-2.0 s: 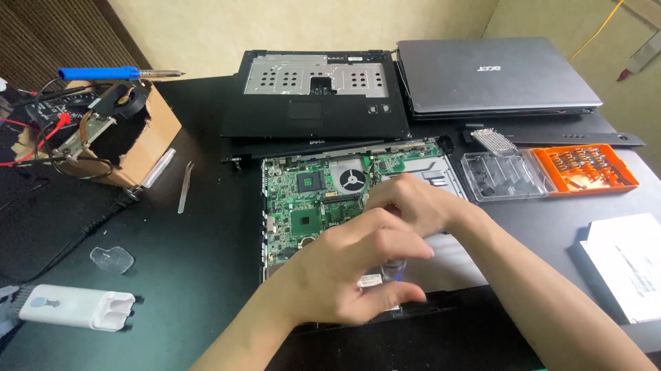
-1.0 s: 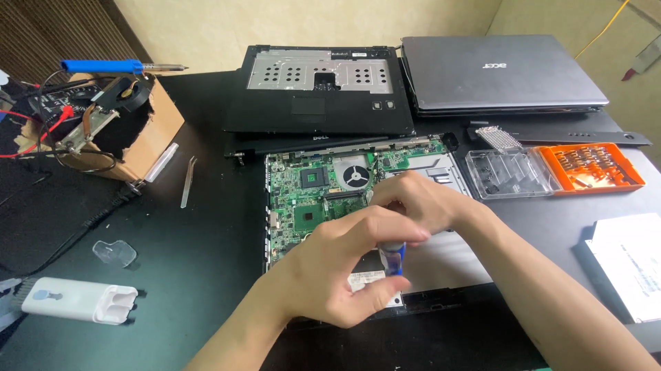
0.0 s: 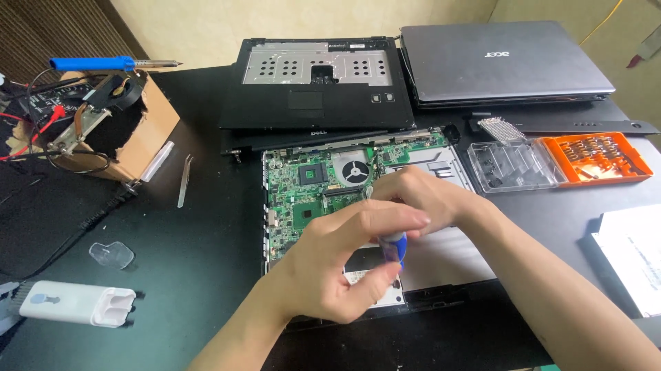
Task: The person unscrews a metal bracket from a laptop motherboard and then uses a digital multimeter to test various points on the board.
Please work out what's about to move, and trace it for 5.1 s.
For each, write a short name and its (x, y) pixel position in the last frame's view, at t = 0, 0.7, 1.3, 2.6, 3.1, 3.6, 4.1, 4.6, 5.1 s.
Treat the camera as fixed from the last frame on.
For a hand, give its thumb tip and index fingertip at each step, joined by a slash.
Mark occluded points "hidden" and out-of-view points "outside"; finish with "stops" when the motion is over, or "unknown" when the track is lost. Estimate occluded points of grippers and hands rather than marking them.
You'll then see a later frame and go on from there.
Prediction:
blue-handled screwdriver: (393, 248) (378, 243) (381, 234) (388, 237) (380, 237) (378, 236) (321, 201) (333, 198) (373, 224)
left hand: (386, 271)/(418, 223) (415, 282)/(402, 223) (390, 265)/(400, 209) (410, 277)/(406, 211) (407, 282)/(394, 208) (407, 275)/(387, 199) (333, 194)/(282, 144) (346, 195)/(304, 139) (398, 259)/(387, 193)
right hand: (388, 245)/(394, 217) (393, 226)/(388, 217) (396, 230)/(394, 215) (398, 226)/(393, 218) (387, 227)/(394, 215) (387, 226)/(393, 214) (394, 235)/(378, 230) (407, 253)/(386, 246) (404, 232)/(391, 229)

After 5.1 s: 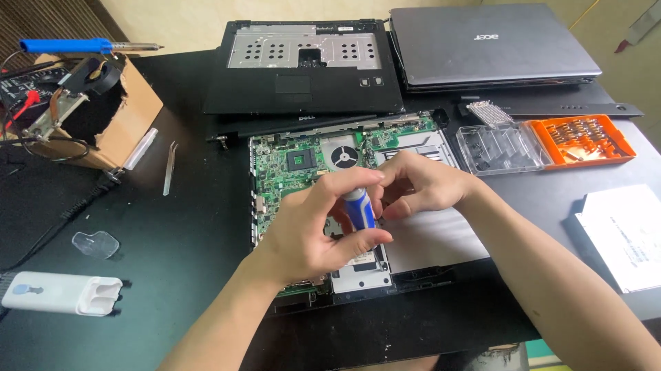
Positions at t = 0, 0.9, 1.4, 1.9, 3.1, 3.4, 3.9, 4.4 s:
blue-handled screwdriver: (360, 211) (359, 205) (385, 230) (382, 235) (386, 221) (393, 226) (407, 217) hidden
left hand: (387, 247)/(375, 179) (383, 245)/(366, 159) (387, 262)/(408, 201) (405, 257)/(408, 204) (404, 240)/(401, 197) (404, 242)/(397, 193) (415, 253)/(407, 190) (420, 263)/(406, 185)
right hand: (395, 220)/(381, 217) (401, 224)/(390, 224) (403, 219)/(387, 218) (392, 219)/(373, 212) (408, 233)/(361, 212) (399, 241)/(358, 210) (386, 243)/(352, 210) (378, 236)/(358, 222)

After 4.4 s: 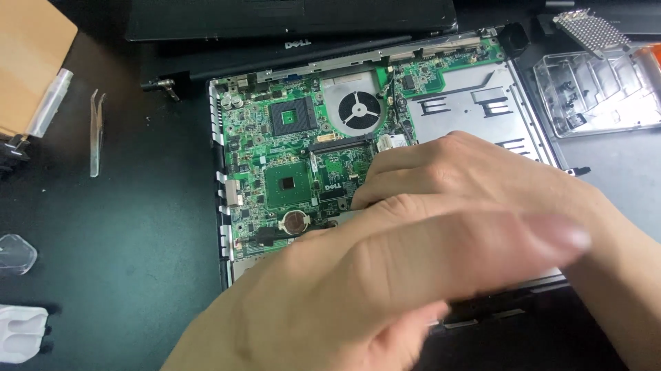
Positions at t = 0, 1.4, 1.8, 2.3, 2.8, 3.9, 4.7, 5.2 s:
blue-handled screwdriver: hidden (424, 271) (422, 260) (417, 270) (457, 283) (412, 274) stops
left hand: (486, 352)/(486, 236) (437, 310)/(457, 209) (449, 296)/(464, 198) (456, 294)/(464, 212) (439, 318)/(518, 229) (479, 318)/(458, 206) (475, 309)/(444, 208) (475, 311)/(435, 209)
right hand: (405, 260)/(376, 237) (440, 240)/(379, 222) (428, 249)/(396, 227) (434, 244)/(400, 223) (415, 241)/(367, 208) (434, 240)/(392, 213) (434, 238)/(387, 212) (429, 242)/(378, 209)

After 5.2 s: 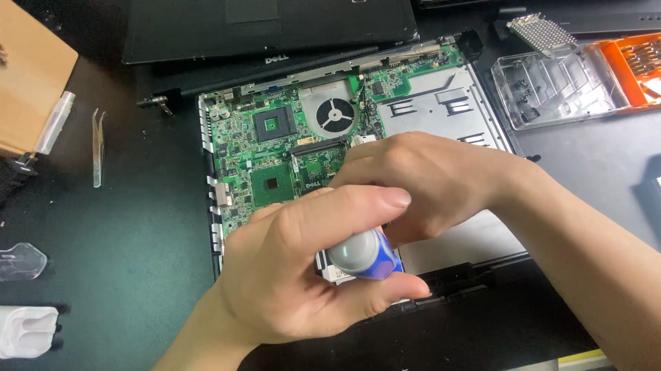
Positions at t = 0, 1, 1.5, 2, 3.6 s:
blue-handled screwdriver: (366, 255) (366, 256) (365, 248) (365, 244) (341, 240)
left hand: (423, 284)/(377, 197) (426, 286)/(385, 198) (424, 286)/(380, 192) (421, 284)/(372, 190) (401, 272)/(341, 182)
right hand: (402, 235)/(353, 207) (393, 227)/(342, 203) (389, 218)/(364, 204) (388, 225)/(360, 208) (374, 232)/(335, 202)

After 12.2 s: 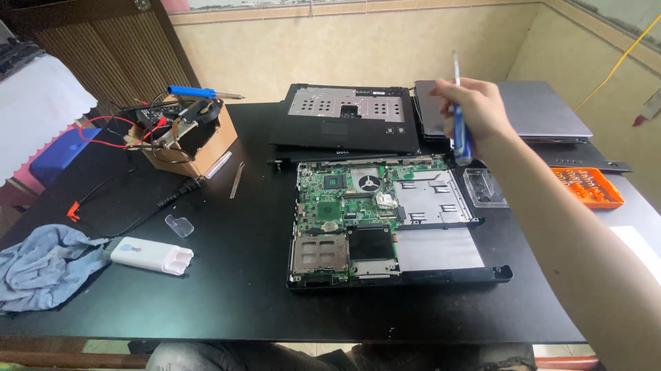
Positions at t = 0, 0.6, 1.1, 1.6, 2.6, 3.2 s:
blue-handled screwdriver: (459, 115) (400, 159) (385, 170) (309, 137) (259, 150) (294, 159)
laptop base with green motherboard: (384, 220) (384, 220) (384, 220) (384, 220) (385, 227) (380, 234)
right hand: (442, 82)/(436, 93) (386, 117)/(371, 151) (376, 112)/(363, 152) (387, 147)/(386, 151) (411, 177)/(416, 149) (400, 184)/(408, 157)

